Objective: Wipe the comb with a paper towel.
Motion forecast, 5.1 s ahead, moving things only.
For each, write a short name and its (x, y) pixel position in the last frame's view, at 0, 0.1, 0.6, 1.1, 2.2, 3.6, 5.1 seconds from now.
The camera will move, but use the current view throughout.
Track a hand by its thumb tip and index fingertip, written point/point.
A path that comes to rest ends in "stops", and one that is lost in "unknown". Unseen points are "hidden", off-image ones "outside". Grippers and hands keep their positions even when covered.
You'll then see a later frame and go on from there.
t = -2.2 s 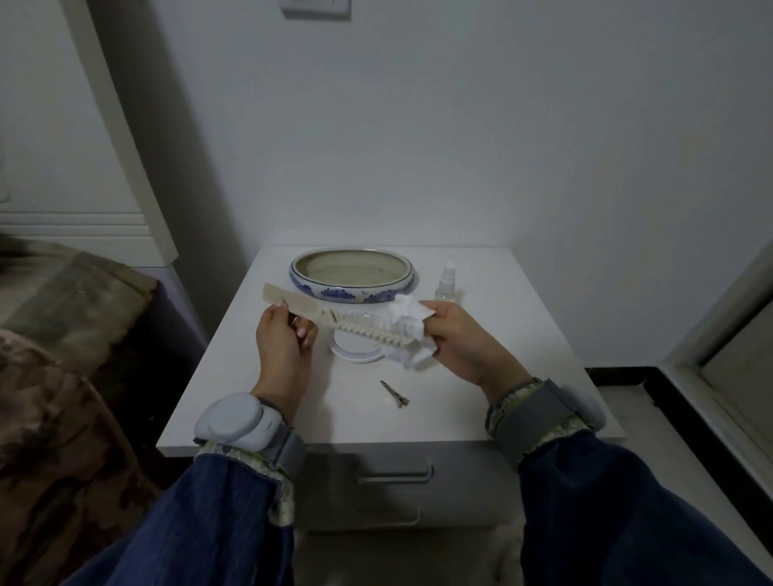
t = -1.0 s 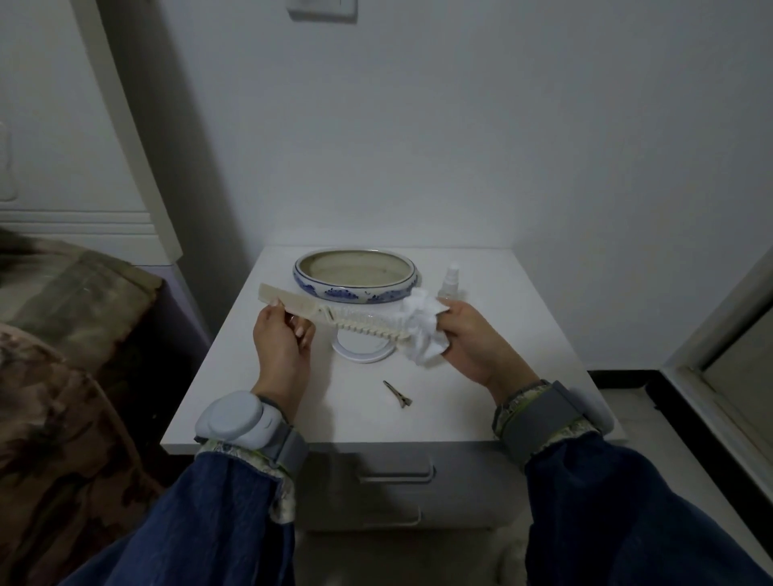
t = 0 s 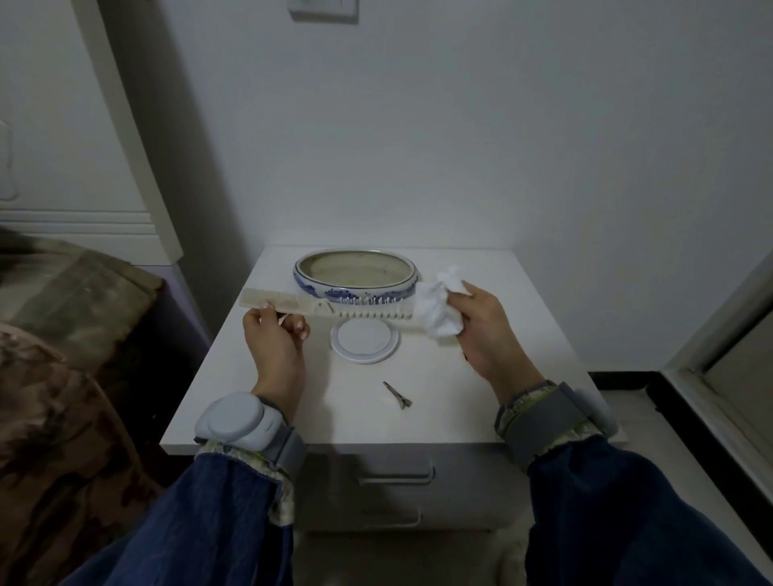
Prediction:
cream folding comb: (350, 311) (351, 309) (355, 300) (364, 302) (382, 338) (388, 302) (388, 318)
crumpled white paper towel: (438, 307) (435, 312) (428, 314) (441, 307) (434, 317) (446, 306) (414, 309)
left hand: (267, 305)/(278, 306) (268, 302)/(278, 302) (272, 293)/(282, 289) (285, 288)/(300, 291) (357, 301)/(377, 302) (378, 322)/(370, 288) (384, 335)/(379, 304)
right hand: (439, 286)/(426, 283) (422, 298)/(415, 296) (418, 298)/(417, 293) (437, 289)/(428, 289) (424, 298)/(413, 288) (433, 292)/(435, 287) (402, 311)/(401, 305)

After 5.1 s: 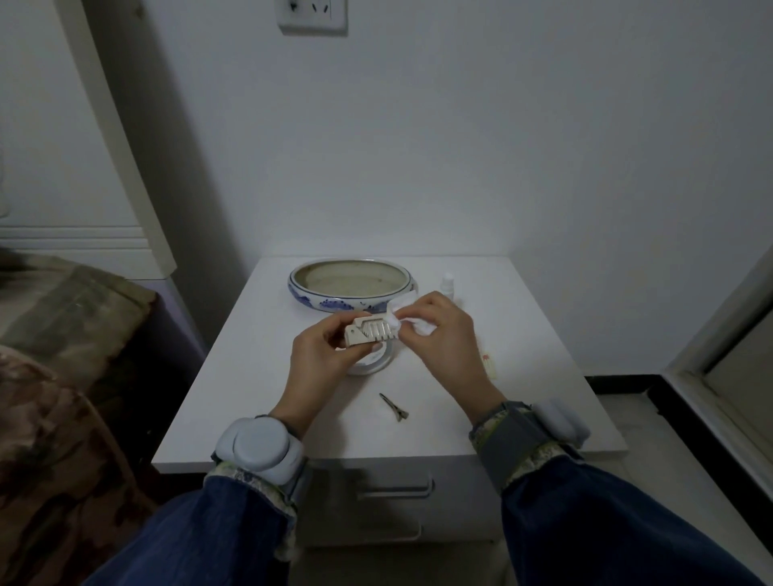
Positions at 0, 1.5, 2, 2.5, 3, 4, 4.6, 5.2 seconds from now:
cream folding comb: (382, 329) (368, 334) (361, 339) (383, 332) (358, 337) (379, 307) (384, 319) (386, 313)
crumpled white paper towel: (408, 319) (399, 322) (391, 323) (423, 322) (392, 327) (431, 321) (434, 324) (431, 328)
left hand: (379, 346)/(373, 315) (377, 348)/(368, 322) (376, 350)/(370, 325) (374, 349)/(368, 323) (376, 350)/(371, 324) (362, 323)/(359, 312) (374, 337)/(374, 325) (362, 334)/(363, 328)
right hand: (396, 321)/(395, 315) (393, 332)/(386, 324) (386, 333)/(380, 322) (416, 323)/(415, 319) (387, 337)/(379, 327) (430, 307)/(419, 301) (415, 303)/(406, 303) (434, 288)/(417, 297)

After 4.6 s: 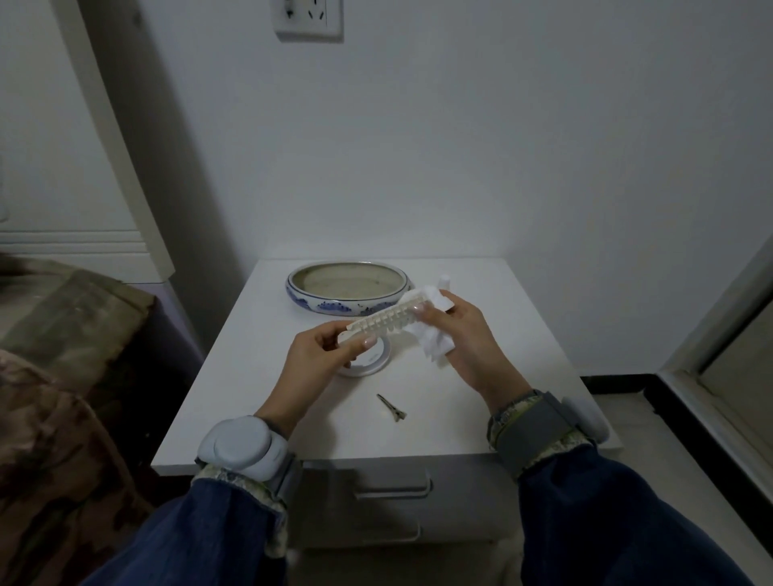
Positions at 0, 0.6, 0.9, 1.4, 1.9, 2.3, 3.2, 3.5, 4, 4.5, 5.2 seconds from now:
cream folding comb: (382, 320) (384, 315) (378, 326) (382, 323) (371, 324) (384, 323) (384, 324) (350, 332) (379, 318) (373, 323) (363, 329)
crumpled white paper towel: (431, 325) (428, 329) (406, 312) (417, 311) (398, 314) (425, 314) (435, 309) (376, 327) (424, 318) (404, 314) (393, 320)
left hand: (372, 339)/(372, 327) (360, 336)/(360, 329) (366, 341)/(364, 339) (360, 339)/(361, 327) (359, 337)/(359, 332) (359, 328)/(360, 316) (366, 344)/(358, 315) (369, 347)/(364, 314) (361, 340)/(354, 311) (365, 344)/(360, 313) (369, 346)/(364, 316)
right hand: (412, 305)/(403, 305) (431, 289)/(414, 299) (392, 309)/(387, 298) (419, 313)/(414, 303) (395, 316)/(388, 309) (426, 299)/(423, 291) (426, 302)/(426, 293) (376, 343)/(362, 332) (427, 320)/(416, 312) (404, 324)/(392, 316) (395, 328)/(383, 320)

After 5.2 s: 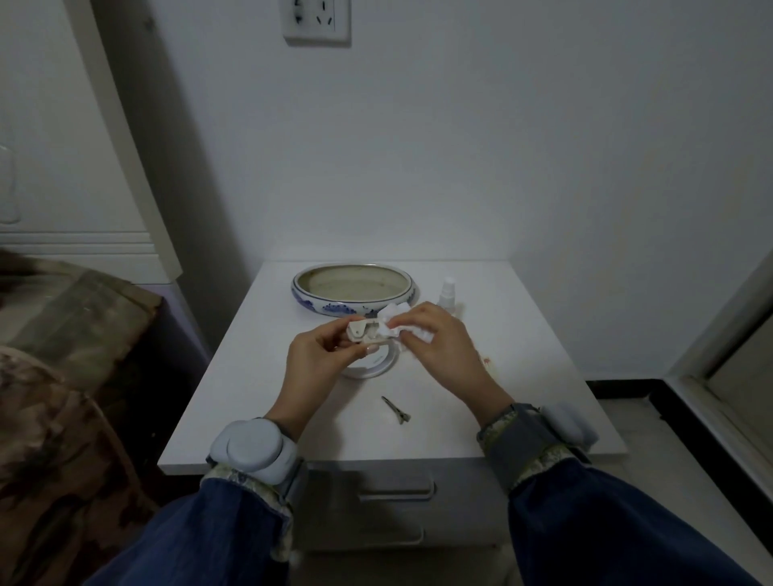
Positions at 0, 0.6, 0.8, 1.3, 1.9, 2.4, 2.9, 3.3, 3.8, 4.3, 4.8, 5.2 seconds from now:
cream folding comb: (368, 331) (385, 321) (382, 322) (389, 330) (370, 335) (367, 336) (385, 330) (360, 336) (348, 309) (282, 322) (298, 339) (301, 342)
crumpled white paper towel: (397, 323) (431, 327) (430, 330) (436, 334) (392, 326) (390, 325) (425, 325) (386, 327) (439, 330) (433, 339) stops
left hand: (373, 349)/(369, 318) (364, 330)/(360, 318) (361, 323)/(355, 323) (368, 341)/(367, 325) (369, 346)/(371, 331) (369, 346)/(373, 331) (364, 341)/(363, 326) (363, 344)/(364, 328) (328, 318)/(330, 313) (259, 316)/(270, 336) (288, 339)/(291, 362) (292, 339)/(295, 351)
right hand: (400, 331)/(388, 322) (429, 309)/(425, 299) (427, 309)/(423, 299) (432, 312)/(432, 303) (392, 331)/(382, 319) (386, 331)/(381, 310) (418, 319)/(410, 309) (383, 334)/(375, 317) (430, 318)/(426, 307) (422, 326)/(418, 317) (421, 327)/(416, 319) (418, 329)/(413, 323)

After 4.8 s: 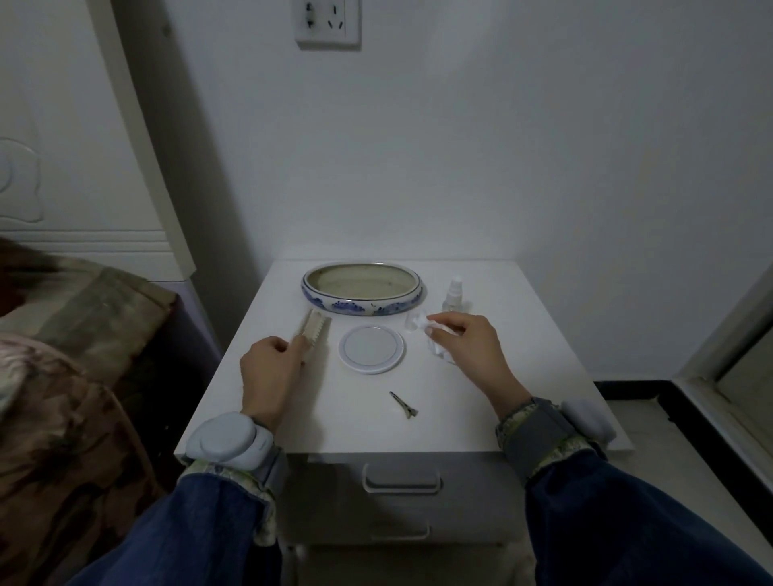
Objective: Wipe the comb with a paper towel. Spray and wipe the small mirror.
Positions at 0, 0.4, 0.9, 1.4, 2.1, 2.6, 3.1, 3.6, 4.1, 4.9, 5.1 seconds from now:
cream folding comb: (312, 332) (314, 335) (317, 317) stops
small round white-rimmed mirror: (371, 348) (371, 348) (371, 348) (371, 348) (368, 329) (371, 337) (372, 327) (371, 316) (365, 313) stops
small clear spray bottle: (453, 298) (453, 298) (453, 298) (453, 298) (454, 302) (463, 295) (457, 303) (452, 308) (444, 300) (465, 293) (489, 289)
left hand: (299, 335)/(301, 357) (303, 335)/(305, 347) (303, 332)/(292, 323) (397, 362)/(353, 309) (388, 358)/(349, 295) (372, 337)/(356, 318) (348, 335)/(355, 333) (353, 329)/(360, 326) (352, 324)/(359, 316) (347, 322)/(345, 312) (345, 323)/(345, 313)
right hand: (429, 324)/(423, 317) (426, 326)/(421, 321) (429, 336)/(421, 330) (424, 326)/(433, 336) (441, 307)/(446, 304) (451, 294)/(442, 285) (437, 306)/(431, 278) (431, 316)/(421, 274) (428, 315)/(423, 269) (448, 298)/(457, 255) (475, 288)/(503, 253)

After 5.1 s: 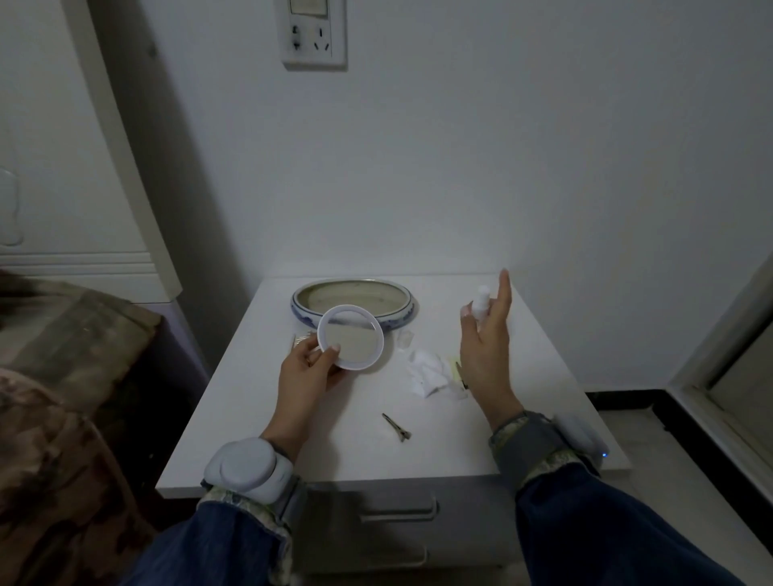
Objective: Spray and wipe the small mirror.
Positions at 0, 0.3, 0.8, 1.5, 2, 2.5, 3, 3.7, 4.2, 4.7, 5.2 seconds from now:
crumpled white paper towel: (426, 373) (426, 373) (426, 373) (421, 372) (412, 333) (378, 353) (385, 361) (385, 360) (386, 359) (387, 348) (407, 342)
small round white-rimmed mirror: (350, 337) (350, 339) (352, 340) (349, 337) (367, 346) (375, 345) (388, 362) (378, 349) (385, 355) (396, 364) (396, 360)
small clear spray bottle: (479, 311) (462, 316) (448, 323) stops
left hand: (335, 343)/(335, 332) (335, 345)/(334, 334) (338, 347)/(340, 336) (335, 343)/(337, 334) (348, 354)/(359, 340) (363, 355)/(375, 339) (373, 364)/(390, 350) (362, 357)/(378, 339) (369, 356)/(387, 344) (376, 357)/(393, 345) (371, 356)/(385, 339)
right hand: (466, 306)/(493, 269) (452, 310)/(454, 297) (435, 320)/(445, 324) (401, 375)/(414, 361) (405, 328)/(401, 321) (375, 364)/(367, 351) (383, 364)/(370, 352) (387, 369)/(379, 360) (386, 369)/(373, 357) (388, 352)/(372, 341) (413, 340)/(399, 329)

